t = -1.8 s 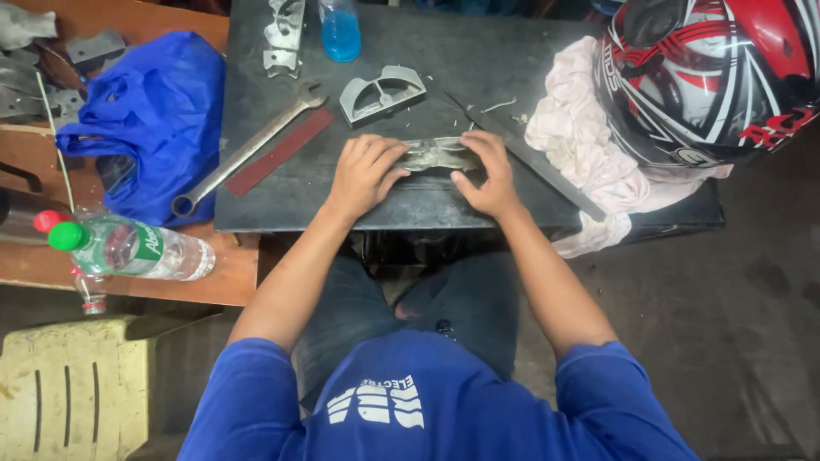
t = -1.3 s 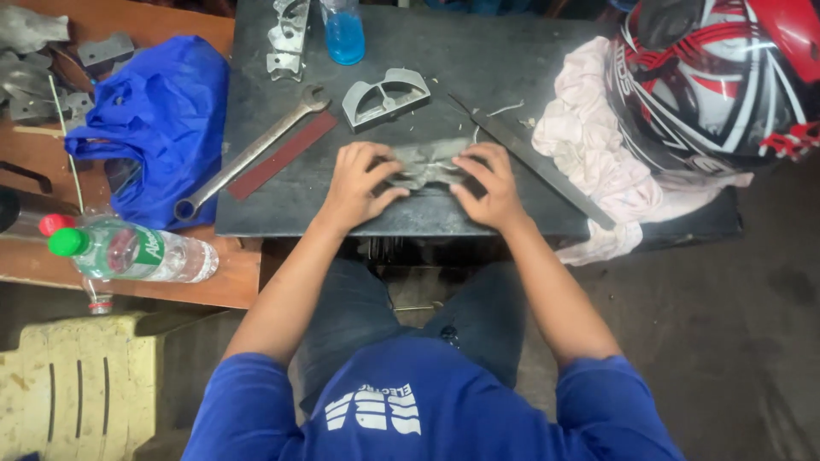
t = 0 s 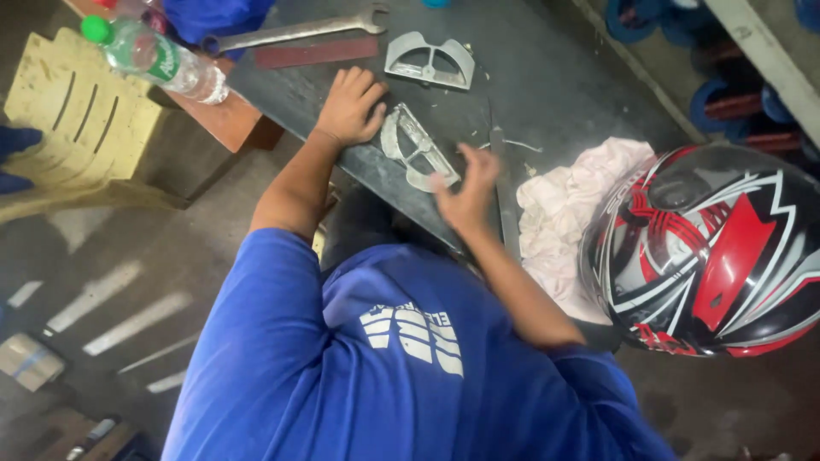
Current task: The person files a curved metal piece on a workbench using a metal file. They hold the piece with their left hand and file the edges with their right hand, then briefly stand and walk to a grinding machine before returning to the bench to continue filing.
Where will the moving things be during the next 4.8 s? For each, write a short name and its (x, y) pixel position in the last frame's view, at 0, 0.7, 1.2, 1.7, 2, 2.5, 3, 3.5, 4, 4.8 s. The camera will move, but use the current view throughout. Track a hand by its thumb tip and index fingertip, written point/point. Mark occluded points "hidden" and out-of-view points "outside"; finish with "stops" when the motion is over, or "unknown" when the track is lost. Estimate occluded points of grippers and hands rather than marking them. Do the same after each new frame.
curved cast metal piece: (419, 149) (415, 154) (410, 166) (410, 167) (419, 172) (323, 223) (303, 294) (294, 321) outside outside
grey flat file with pointed tang: (505, 199) (502, 167) (497, 163) (492, 157) (469, 153) (441, 121) (415, 127) (415, 131) hidden hidden
left hand: (384, 104)/(382, 90) (393, 138)/(380, 130) (392, 146)/(383, 146) (405, 159)/(400, 132) (414, 188)/(428, 129) (350, 225)/(319, 220) (311, 290)/(314, 286) (289, 316)/(301, 293) outside/(317, 451) outside
right hand: (433, 175)/(464, 145) (492, 183)/(516, 158) (495, 182)/(508, 156) (494, 186)/(507, 154) (480, 169)/(486, 141) (443, 134)/(447, 118) (422, 140)/(428, 121) (424, 138)/(430, 120) (378, 205)/(381, 176) outside

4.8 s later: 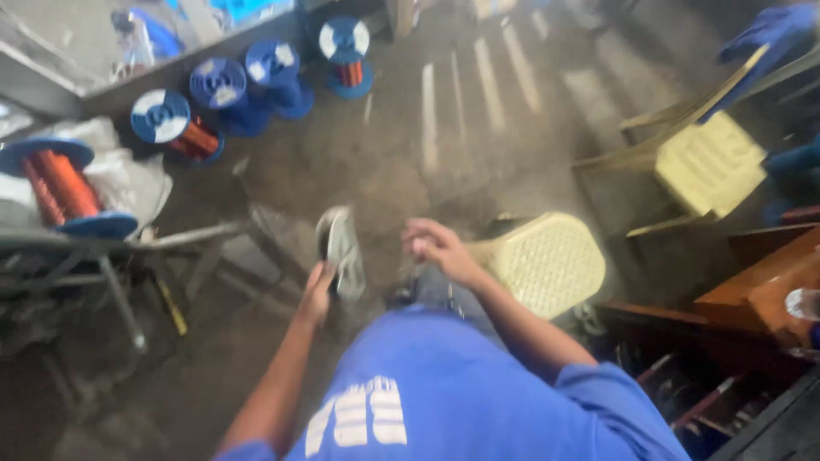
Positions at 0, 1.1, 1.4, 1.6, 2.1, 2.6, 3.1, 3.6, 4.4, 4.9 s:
curved cast metal piece: (341, 252) (399, 21) outside outside outside outside outside outside outside outside
left hand: (328, 266)/(329, 264) (381, 33)/(384, 64) outside/(362, 5) outside outside outside outside outside outside outside
right hand: (414, 246)/(407, 225) (427, 4)/outside outside outside outside outside outside outside outside outside

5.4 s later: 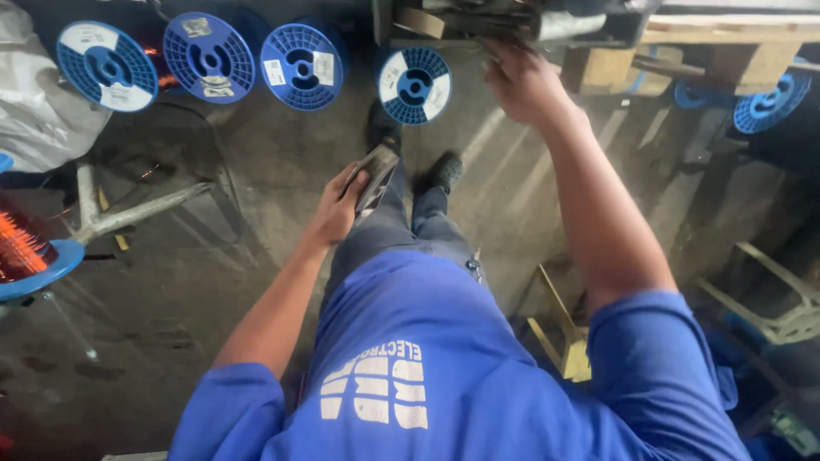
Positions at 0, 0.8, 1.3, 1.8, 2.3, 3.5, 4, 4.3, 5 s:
curved cast metal piece: (373, 178) (326, 197) (324, 188) (359, 188) (410, 256) (422, 370) (439, 406) (446, 448) outside
brownish metal file: hidden hidden (489, 27) (520, 112) (571, 333) (490, 370) (483, 433) (473, 445) outside
left hand: (363, 173)/(377, 168) (311, 191)/(327, 181) (311, 181)/(331, 171) (331, 165)/(354, 139) (352, 251)/(425, 223) (412, 368)/(443, 347) (448, 402)/(457, 394) (466, 453)/(460, 436) outside/(465, 460)
right hand: (485, 66)/(483, 42) (441, 32)/(445, 26) (513, 43)/(498, 28) (572, 137)/(576, 135) (539, 351)/(542, 319) (476, 393)/(469, 392) (455, 451)/(467, 440) (448, 456)/(449, 450) outside

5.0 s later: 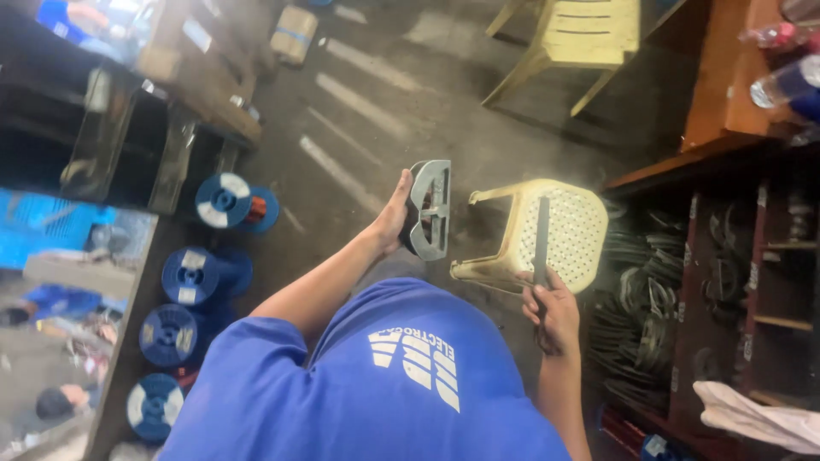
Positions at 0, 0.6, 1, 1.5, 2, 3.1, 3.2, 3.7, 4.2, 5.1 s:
curved cast metal piece: (428, 209) (574, 154) (540, 131) (719, 202) outside outside outside outside outside outside
brownish metal file: (542, 250) (627, 223) (616, 160) (732, 253) outside outside outside outside stops
left hand: (407, 170)/(442, 188) (581, 106)/(580, 143) (546, 92)/(546, 130) (766, 187)/(707, 196) outside outside outside outside stops
right hand: (534, 287)/(536, 262) (605, 248)/(602, 236) (604, 200)/(604, 180) (732, 277)/(722, 276) (819, 375)/outside outside outside outside outside outside

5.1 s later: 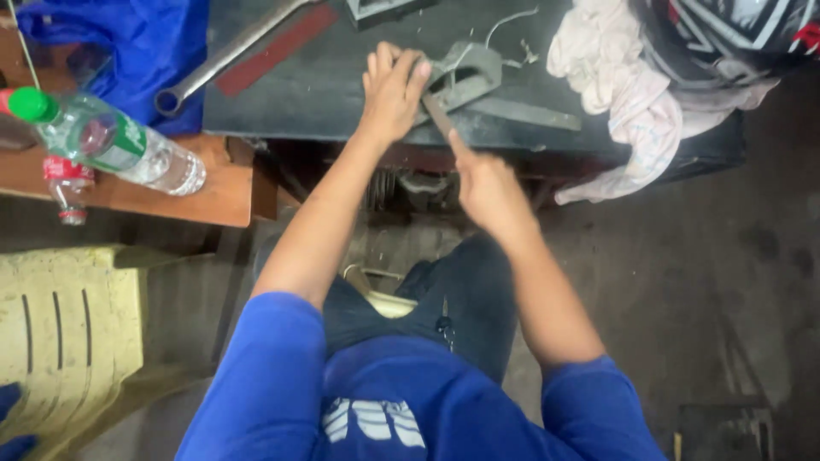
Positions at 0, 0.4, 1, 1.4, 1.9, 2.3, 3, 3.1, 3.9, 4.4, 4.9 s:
curved cast metal piece: (455, 79) (449, 75) (445, 66) (445, 79) (449, 75) (451, 74) (454, 59) (448, 62) (459, 91) (455, 87) (451, 89)
brownish metal file: (439, 118) (441, 121) (440, 110) (439, 128) (433, 110) (445, 103) (440, 105) (431, 118) (470, 137) (468, 125) (461, 120)
left hand: (423, 70)/(422, 61) (412, 61)/(415, 62) (415, 62)/(412, 60) (435, 81)/(420, 69) (437, 87)/(422, 78) (438, 89)/(417, 81) (424, 71)/(412, 67) (420, 66)/(407, 68) (447, 97)/(436, 73) (442, 89)/(438, 82) (443, 88)/(438, 80)
right hand: (462, 171)/(449, 135) (465, 176)/(454, 139) (462, 163)/(453, 128) (463, 158)/(447, 118) (450, 152)/(434, 106) (460, 148)/(445, 100) (458, 161)/(446, 117) (453, 167)/(441, 128) (488, 183)/(483, 150) (486, 174)/(479, 139) (482, 149)/(463, 103)

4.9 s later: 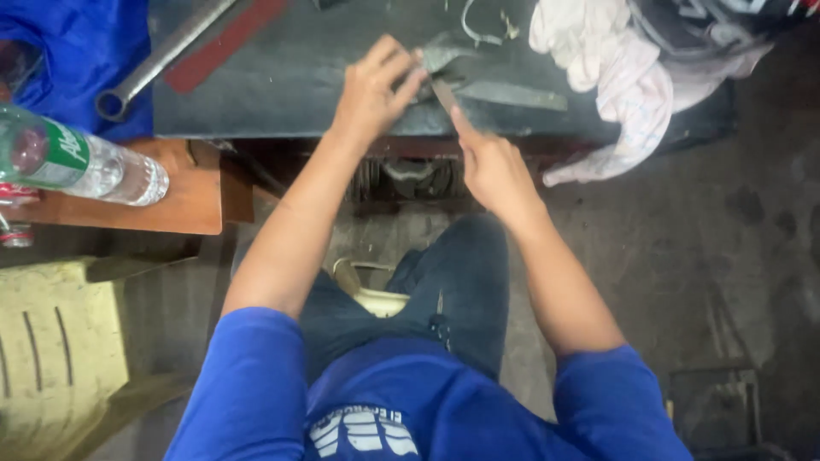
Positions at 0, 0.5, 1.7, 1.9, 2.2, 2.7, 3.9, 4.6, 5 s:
curved cast metal piece: (436, 64) (446, 60) (444, 50) (440, 71) (428, 69) (418, 72) (430, 73) stops
brownish metal file: (447, 100) (455, 68) (460, 59) (469, 110) (472, 133) (421, 30) (433, 28) (433, 23) (449, 27)
left hand: (426, 63)/(421, 54) (428, 66)/(427, 54) (432, 68)/(428, 56) (428, 65)/(423, 56) (415, 71)/(407, 40) (392, 46)/(393, 85) (397, 57)/(412, 85) (403, 64)/(420, 79) (397, 55)/(412, 84)
right hand: (470, 131)/(449, 80) (473, 121)/(457, 72) (482, 121)/(465, 71) (489, 143)/(477, 103) (495, 176)/(486, 142) (450, 96)/(437, 57) (453, 105)/(447, 68) (471, 98)/(450, 59) (472, 103)/(459, 66)

